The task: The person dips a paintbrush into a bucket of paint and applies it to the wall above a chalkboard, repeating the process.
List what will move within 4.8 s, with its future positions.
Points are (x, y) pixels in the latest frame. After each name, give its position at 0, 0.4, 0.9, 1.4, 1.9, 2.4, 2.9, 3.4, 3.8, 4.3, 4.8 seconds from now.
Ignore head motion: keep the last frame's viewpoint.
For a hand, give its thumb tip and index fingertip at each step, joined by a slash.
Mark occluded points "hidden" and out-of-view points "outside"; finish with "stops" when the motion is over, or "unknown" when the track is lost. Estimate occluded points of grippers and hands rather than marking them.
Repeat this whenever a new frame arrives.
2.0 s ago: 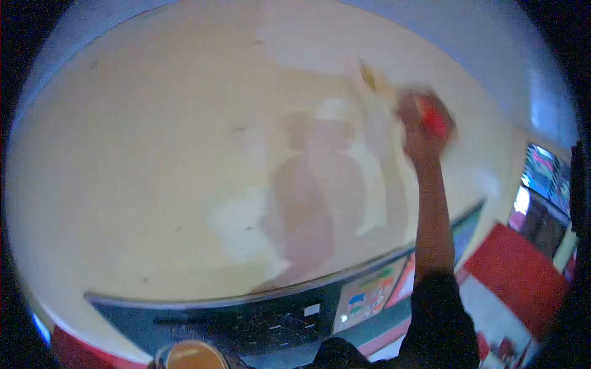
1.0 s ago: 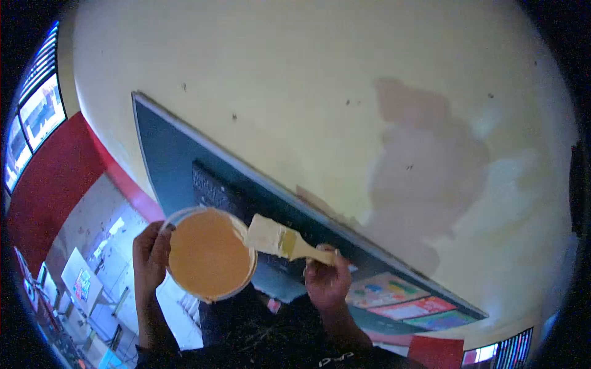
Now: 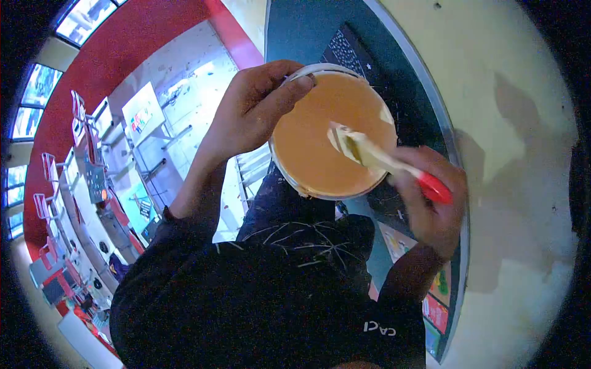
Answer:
white paint bucket: (332, 132) (317, 134) (315, 135) (326, 132) (325, 134) (333, 138) (337, 146) (344, 150) (363, 147) (345, 149) (345, 146)
paintbrush with red-tipped handle: (379, 157) (329, 127) (336, 126) (392, 156) (402, 171) (398, 189) (413, 221) (546, 264) hidden hidden hidden
left hand: (310, 83)/(315, 89) (305, 85)/(313, 84) (301, 88)/(307, 86) (309, 82)/(315, 82) (307, 83)/(315, 83) (314, 85)/(322, 87) (314, 88)/(320, 91) (304, 94)/(305, 99) (311, 87)/(314, 98) (301, 90)/(307, 95) (310, 87)/(310, 95)
right hand: (402, 174)/(402, 153) (339, 128)/(340, 119) (346, 124)/(345, 115) (446, 163)/(427, 155) (451, 197)/(441, 182) (415, 225)/(424, 222) (428, 256)/(434, 253) (532, 302)/(541, 295) unknown

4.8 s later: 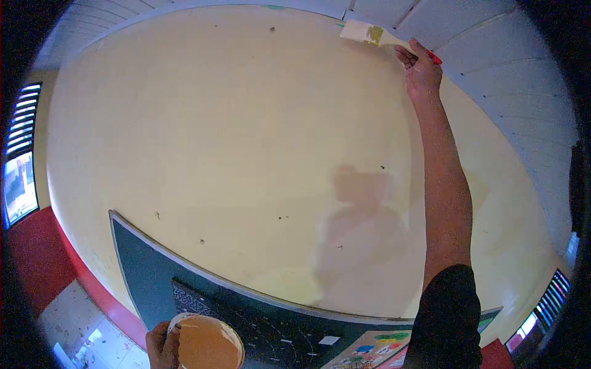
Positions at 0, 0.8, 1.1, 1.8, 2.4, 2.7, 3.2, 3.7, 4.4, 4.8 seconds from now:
paintbrush with red-tipped handle: (383, 38) (375, 37) (376, 37) (380, 40) (391, 47) (398, 49) (410, 55) (418, 60) (435, 71) (447, 78)
right hand: (413, 42)/(411, 43) (401, 39)/(400, 40) (401, 38)/(402, 40) (406, 40)/(408, 43) (416, 47)/(417, 49) (423, 49)/(423, 52) (433, 56)/(433, 57) (441, 61)/(441, 63) (456, 71)/(455, 72) (468, 79)/(466, 80)

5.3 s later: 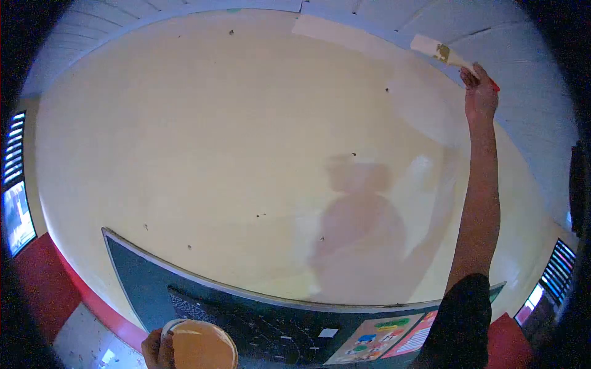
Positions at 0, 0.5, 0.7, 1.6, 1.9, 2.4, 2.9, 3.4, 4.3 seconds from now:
paintbrush with red-tipped handle: (451, 57) (345, 24) (333, 20) (333, 24) (341, 27) (355, 31) (370, 37) (388, 43) (419, 61)
right hand: (475, 66)/(470, 64) (374, 22)/(374, 23) (360, 17)/(360, 18) (356, 17)/(359, 19) (364, 20)/(365, 23) (376, 25)/(378, 28) (391, 32)/(391, 34) (409, 39)/(408, 41) (439, 58)/(438, 59)

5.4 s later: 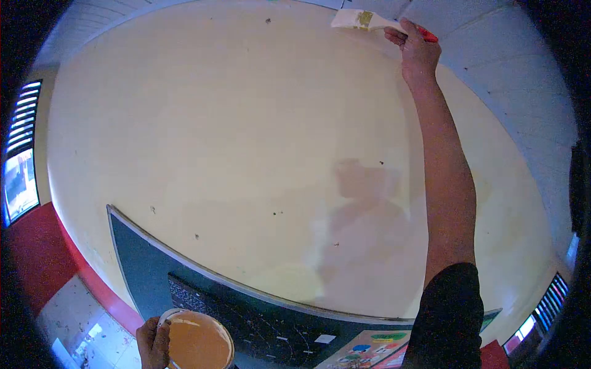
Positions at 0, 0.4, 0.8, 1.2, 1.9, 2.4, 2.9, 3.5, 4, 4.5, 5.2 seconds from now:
paintbrush with red-tipped handle: (375, 21) (372, 24) (371, 24) (376, 28) (407, 44) (428, 57) (444, 68) (462, 82) (463, 85) (455, 79) (461, 85)
right hand: (401, 22)/(403, 24) (397, 22)/(398, 25) (394, 21)/(397, 25) (398, 23)/(399, 27) (430, 43)/(431, 47) (450, 57)/(450, 60) (464, 68)/(463, 72) (479, 82)/(478, 86) (486, 92)/(484, 92) (476, 83)/(475, 86) (485, 92)/(483, 93)

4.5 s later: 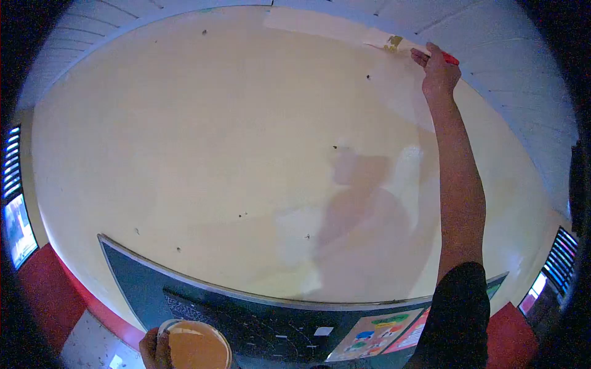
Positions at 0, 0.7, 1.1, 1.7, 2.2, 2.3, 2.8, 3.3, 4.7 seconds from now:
white paint bucket: (197, 348) (196, 350) (188, 352) (189, 351) (193, 351) (193, 352) (188, 351) stops
paintbrush with red-tipped handle: (403, 45) (409, 49) (316, 11) (369, 29) (426, 33) (412, 29) (271, 72) (383, 52) (354, 85)
left hand: (163, 335)/(168, 335) (157, 336)/(161, 337) (157, 338)/(161, 340) (155, 335)/(159, 338) (158, 340)/(163, 339) (158, 341)/(162, 341) (152, 341)/(158, 342) (150, 340)/(156, 344) (148, 343)/(154, 338)
right hand: (427, 44)/(427, 48) (437, 51)/(436, 52) (344, 3)/(348, 7) (389, 21)/(390, 25) (454, 39)/(451, 40) (444, 34)/(441, 35) (300, 60)/(299, 63) (396, 44)/(397, 53) (354, 89)/(351, 81)

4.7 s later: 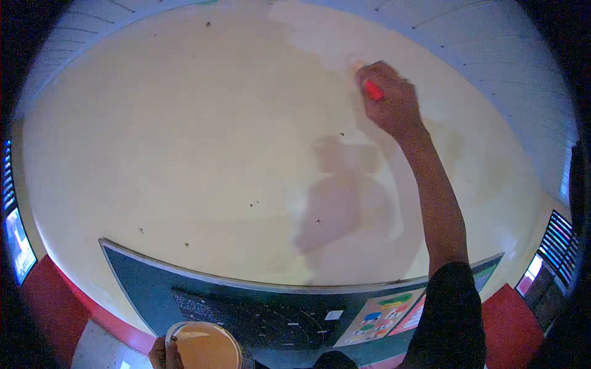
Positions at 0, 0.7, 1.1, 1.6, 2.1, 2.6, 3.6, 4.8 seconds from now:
paintbrush with red-tipped handle: (364, 77) (246, 42) (242, 67) (323, 39) (306, 43) (286, 49) (358, 12) (297, 281)
left hand: (170, 345)/(174, 339) (171, 341)/(175, 348) (172, 340)/(178, 346) (175, 341)/(180, 339) (177, 339)/(183, 339) (174, 341)/(179, 339) (176, 341)/(180, 344) (187, 338)/(188, 337)
right hand: (363, 81)/(362, 74) (248, 45)/(250, 40) (251, 64)/(246, 60) (332, 38)/(336, 45) (272, 1)/(271, 4) (290, 54)/(294, 58) (348, 7)/(353, 13) (327, 291)/(324, 288)

